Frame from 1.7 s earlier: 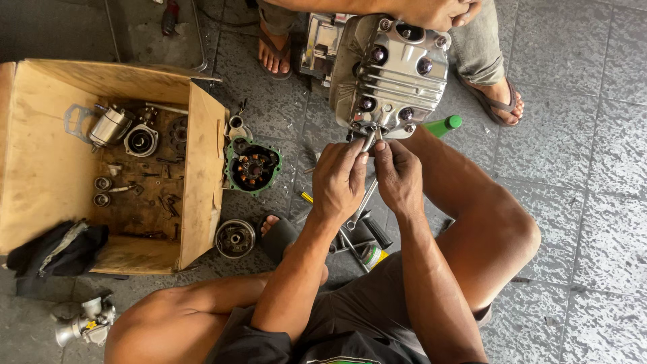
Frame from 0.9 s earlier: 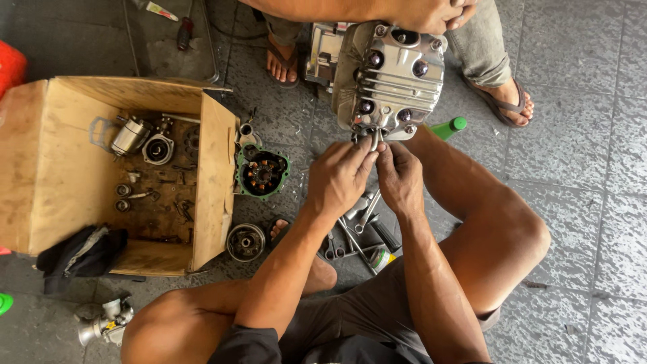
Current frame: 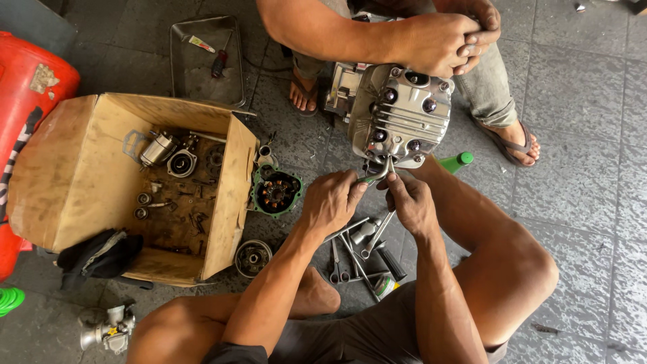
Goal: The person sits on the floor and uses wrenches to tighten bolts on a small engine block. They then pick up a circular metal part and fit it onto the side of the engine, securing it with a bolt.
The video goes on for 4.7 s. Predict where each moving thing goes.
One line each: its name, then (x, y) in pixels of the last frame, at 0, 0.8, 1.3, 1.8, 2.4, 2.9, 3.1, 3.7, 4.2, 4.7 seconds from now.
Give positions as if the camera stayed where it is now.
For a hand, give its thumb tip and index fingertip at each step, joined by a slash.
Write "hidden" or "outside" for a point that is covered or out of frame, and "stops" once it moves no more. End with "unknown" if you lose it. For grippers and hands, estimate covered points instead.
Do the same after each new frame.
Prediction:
L-shaped metal socket wrench: (375, 177) (378, 191) (382, 196) (382, 188) (382, 181) (380, 181) (379, 182) (374, 184) (380, 194) (398, 198)
offset ring spanner: (391, 174) (394, 191) hidden hidden (400, 177) (396, 180) (395, 180) (390, 200) (396, 206) (419, 222)
left hand: (365, 182)/(353, 185) (372, 193)/(355, 199) (377, 198)/(358, 203) (376, 191)/(358, 197) (373, 185)/(359, 190) (373, 186)/(358, 188) (373, 187)/(357, 189) (363, 191)/(349, 196) (368, 201)/(352, 208) (386, 206)/(367, 207)
right hand: (391, 174)/(382, 188) (395, 188)/(384, 199) (438, 196)/(393, 205) (424, 186)/(391, 192) (401, 174)/(390, 191) (397, 175)/(382, 188) (396, 175)/(381, 189) (389, 195)/(373, 214) (420, 200)/(377, 211) (450, 210)/(400, 213)

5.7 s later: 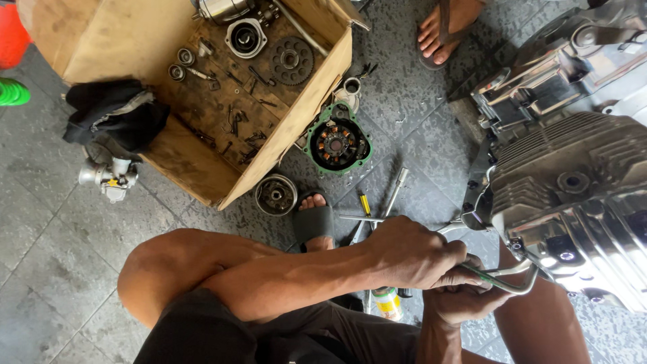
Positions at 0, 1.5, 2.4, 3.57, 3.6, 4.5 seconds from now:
L-shaped metal socket wrench: (492, 281) (489, 261) (487, 238) (498, 247) (499, 246) (505, 244)
offset ring spanner: (485, 274) hidden (535, 348) (531, 326) (530, 325) (500, 287)
left hand: (467, 284)/(437, 258) (486, 272)/(465, 254) (508, 230)/(500, 226) (514, 235)/(508, 235) stops
right hand: (510, 285)/(501, 246) (487, 259)/(481, 243) (553, 355)/(522, 334) (540, 331)/(505, 319) (537, 329)/(503, 318) (503, 288)/(476, 281)

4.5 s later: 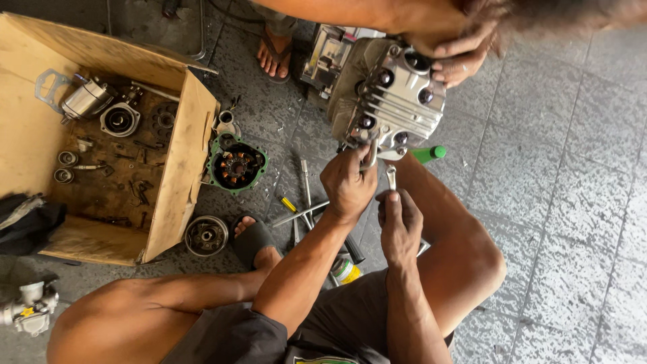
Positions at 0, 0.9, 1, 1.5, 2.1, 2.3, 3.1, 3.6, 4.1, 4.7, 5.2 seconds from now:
L-shaped metal socket wrench: (370, 159) (360, 159) (359, 158) (357, 162) (358, 159) (359, 164) (359, 164) (355, 172) (355, 176) stops
offset ring spanner: (393, 195) (374, 168) (372, 169) (369, 171) (367, 170) (366, 170) (360, 174) (365, 188) (360, 192) stops
left hand: (371, 152)/(366, 150) (356, 168)/(347, 168) (356, 164)/(347, 166) (352, 167)/(342, 170) (354, 166)/(344, 166) (357, 171)/(346, 171) (360, 170)/(344, 173) (359, 178)/(341, 180) (360, 183)/(339, 187) (363, 184)/(340, 191) (365, 185)/(341, 192)
right hand: (393, 194)/(379, 202) (374, 167)/(365, 172) (373, 167)/(364, 173) (369, 169)/(361, 174) (367, 168)/(359, 174) (367, 168)/(360, 173) (359, 169)/(340, 184) (366, 185)/(341, 194) (377, 194)/(337, 200) (379, 198)/(341, 211) (380, 202)/(341, 207)

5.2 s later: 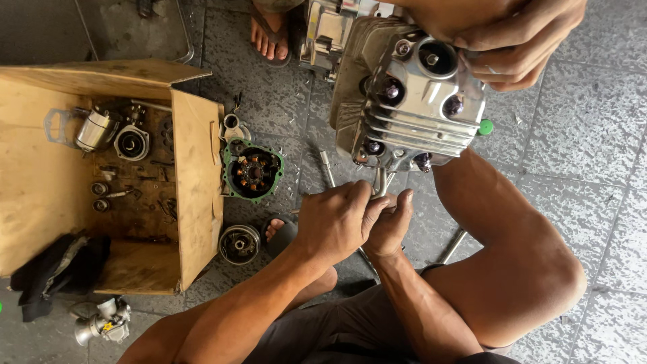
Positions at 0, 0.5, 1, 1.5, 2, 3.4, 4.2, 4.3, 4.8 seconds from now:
L-shaped metal socket wrench: (379, 189) (378, 177) (387, 173) (380, 181) (379, 168) (389, 164) (391, 163) (391, 163) (340, 170)
offset ring spanner: (385, 190) (402, 184) (403, 166) (467, 217) (568, 245) (540, 241) (531, 240) (531, 239) (406, 198)
left hand: (389, 198)/(363, 207) (398, 198)/(373, 198) (396, 186)/(378, 180) (394, 169)/(381, 159) (391, 152)/(379, 151) (395, 149)/(387, 155) (398, 149)/(390, 157) (397, 150)/(389, 158) (354, 161)/(351, 160)
right hand: (413, 196)/(369, 208) (426, 191)/(389, 187) (408, 171)/(387, 177) (497, 216)/(454, 218) (623, 253)/(540, 254) (594, 242)/(523, 242) (579, 234)/(509, 241) (579, 232)/(511, 240) (407, 199)/(394, 210)

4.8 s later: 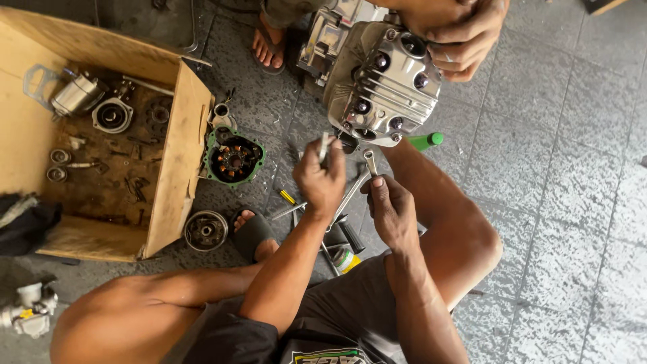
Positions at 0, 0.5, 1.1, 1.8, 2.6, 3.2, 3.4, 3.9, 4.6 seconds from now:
L-shaped metal socket wrench: (323, 149) (315, 139) (322, 127) (319, 124) stops
offset ring spanner: (376, 180) (373, 154) stops
left hand: (337, 142)/(334, 141) (336, 136)/(331, 134) (340, 130)/(338, 115) (340, 135)/(338, 120) (339, 130)/(340, 116) stops
right hand: (378, 178)/(365, 193) (375, 151)/(362, 169) stops

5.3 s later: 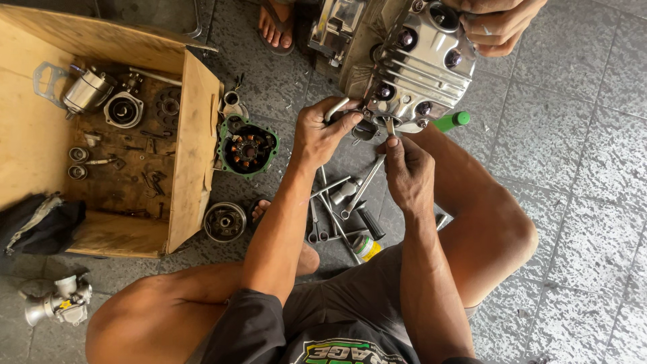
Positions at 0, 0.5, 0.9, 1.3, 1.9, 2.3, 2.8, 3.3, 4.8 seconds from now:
L-shaped metal socket wrench: (335, 109) (335, 109) (293, 123) (335, 110) (340, 111) (357, 142) hidden hidden (219, 196)
offset ring spanner: (392, 141) (393, 141) (393, 140) (389, 144) (397, 141) (483, 207) outside (597, 324) (399, 14)
left hand: (358, 116)/(357, 104) (357, 119)/(356, 106) (310, 112)/(317, 113) (382, 127)/(349, 82) (368, 120)/(350, 96) (373, 122)/(379, 135) (370, 104)/(370, 115) (329, 101)/(325, 113) (234, 193)/(230, 200)
right hand: (392, 136)/(380, 152) (393, 137)/(380, 154) (392, 136)/(381, 154) (391, 140)/(378, 155) (400, 140)/(387, 153) (502, 201)/(473, 209) outside (639, 319)/(602, 323) (379, 36)/(373, 16)

